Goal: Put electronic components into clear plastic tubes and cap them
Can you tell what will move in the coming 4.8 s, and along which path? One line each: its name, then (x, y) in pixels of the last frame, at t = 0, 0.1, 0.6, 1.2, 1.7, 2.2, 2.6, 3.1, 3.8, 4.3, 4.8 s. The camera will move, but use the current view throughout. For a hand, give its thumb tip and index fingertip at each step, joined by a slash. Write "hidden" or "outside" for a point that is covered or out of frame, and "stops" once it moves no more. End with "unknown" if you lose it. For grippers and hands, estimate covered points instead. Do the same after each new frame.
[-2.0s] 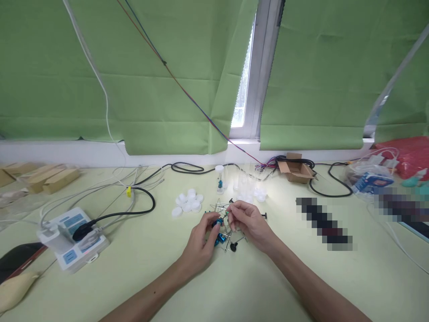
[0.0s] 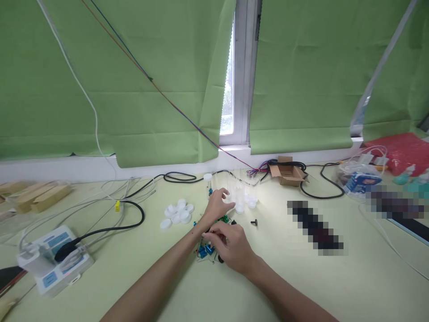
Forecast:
clear plastic tube: (231, 194) (232, 195) (216, 197) (184, 231) (199, 235) (200, 233) stops
thin metal pin: hidden hidden hidden hidden (237, 208) (225, 209) (220, 214) (216, 217) (219, 216) (217, 216) (216, 219)
left hand: (233, 203)/(229, 196) (234, 203)/(231, 197) (222, 196)/(219, 193) (189, 230)/(190, 219) (197, 242)/(204, 229) (197, 241)/(202, 228) (197, 243)/(201, 230) (198, 244)/(202, 230) (195, 240)/(200, 227) stops
right hand: (207, 233)/(210, 242) (207, 234)/(210, 243) (210, 231)/(212, 241) (226, 212)/(229, 225) (240, 198)/(243, 213) (226, 208)/(233, 219) (220, 213)/(228, 224) (218, 215)/(226, 225) (219, 212)/(226, 222) (219, 215)/(225, 224) (217, 217)/(223, 225)

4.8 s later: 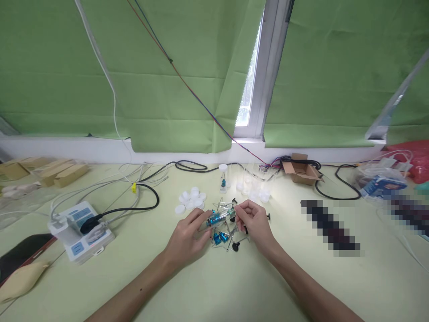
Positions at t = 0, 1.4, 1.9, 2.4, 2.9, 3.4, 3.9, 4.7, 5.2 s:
clear plastic tube: (216, 218) (216, 220) (216, 220) (215, 222) (215, 226) (216, 230) (217, 234) (208, 214) (202, 211)
thin metal pin: (232, 207) (229, 214) (227, 217) (227, 219) (229, 223) (230, 229) (230, 235) hidden hidden
left hand: (208, 226)/(215, 215) (205, 223)/(213, 213) (205, 223)/(215, 213) (205, 225)/(214, 215) (207, 227)/(217, 218) (209, 231)/(220, 222) (210, 235)/(223, 226) (210, 219)/(209, 210) (207, 214)/(204, 210)
right hand: (234, 205)/(238, 214) (230, 209)/(235, 219) (229, 212)/(234, 221) (229, 215)/(234, 224) (231, 220)/(238, 227) (232, 232)/(242, 233) (235, 240)/(247, 236) (236, 205)/(240, 217) (236, 214)/(235, 218)

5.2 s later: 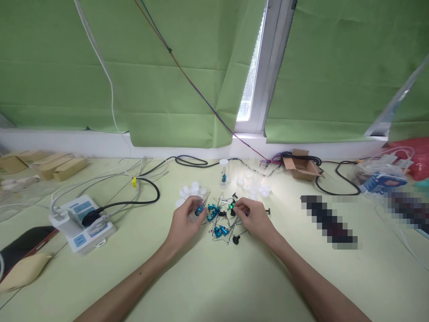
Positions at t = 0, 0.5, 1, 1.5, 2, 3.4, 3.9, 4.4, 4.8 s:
clear plastic tube: (202, 205) (201, 205) (200, 204) (200, 204) (200, 204) (200, 204) (200, 205) (206, 211) (209, 215)
left hand: (207, 208)/(204, 204) (209, 208)/(203, 205) (196, 202)/(182, 192) (215, 225)/(220, 227) (214, 228)/(219, 235) (202, 205)/(189, 193) (206, 206)/(202, 204) (212, 213)/(210, 203) (212, 217)/(216, 207)
right hand: (236, 209)/(235, 212) (236, 209)/(234, 214) (234, 217)/(230, 218) (237, 223)/(229, 225) (234, 222)/(231, 226) (234, 215)/(234, 224) (236, 207)/(235, 213) (236, 203)/(236, 208) (238, 201)/(236, 195)

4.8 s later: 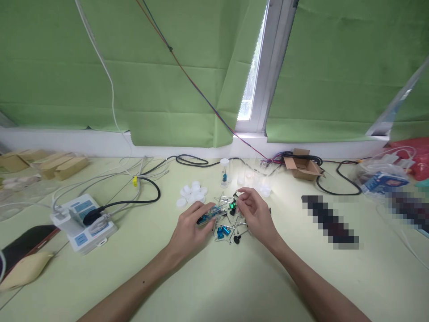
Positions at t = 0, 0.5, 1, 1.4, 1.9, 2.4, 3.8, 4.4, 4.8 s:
clear plastic tube: (210, 215) (212, 216) (212, 215) (212, 215) (211, 216) (201, 205) (229, 212) (229, 214) (228, 216)
blue component with metal shaft: (204, 217) (206, 219) (205, 218) (205, 218) (205, 219) hidden (230, 217) stops
left hand: (213, 217)/(217, 206) (213, 219)/(218, 207) (213, 218)/(218, 207) (212, 219)/(218, 207) (212, 218)/(218, 207) (209, 206)/(206, 199) (199, 202)/(201, 198) (198, 203)/(199, 204) (202, 204)/(205, 204)
right hand: (239, 200)/(237, 194) (238, 201)/(236, 200) (233, 208)/(230, 207) (231, 212)/(226, 212) (232, 213)/(226, 213) (236, 204)/(232, 205) (224, 220)/(227, 217) stops

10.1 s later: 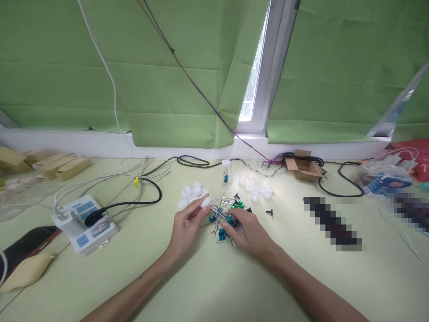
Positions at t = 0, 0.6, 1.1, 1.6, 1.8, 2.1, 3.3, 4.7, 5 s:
clear plastic tube: (225, 216) (226, 217) (224, 222) stops
white plastic cap: (206, 202) (204, 205) (197, 214) stops
left hand: (210, 207)/(210, 196) (212, 208)/(209, 198) (212, 209)/(209, 214) (212, 211)/(208, 218) (209, 211)/(205, 221) (206, 210)/(202, 222) (204, 210)/(202, 223) (213, 212)/(209, 215) (211, 211)/(207, 220)
right hand: (225, 225)/(224, 220) (224, 223)/(224, 216) (223, 228)/(221, 217) (225, 229)/(221, 218) (223, 231)/(221, 220) stops

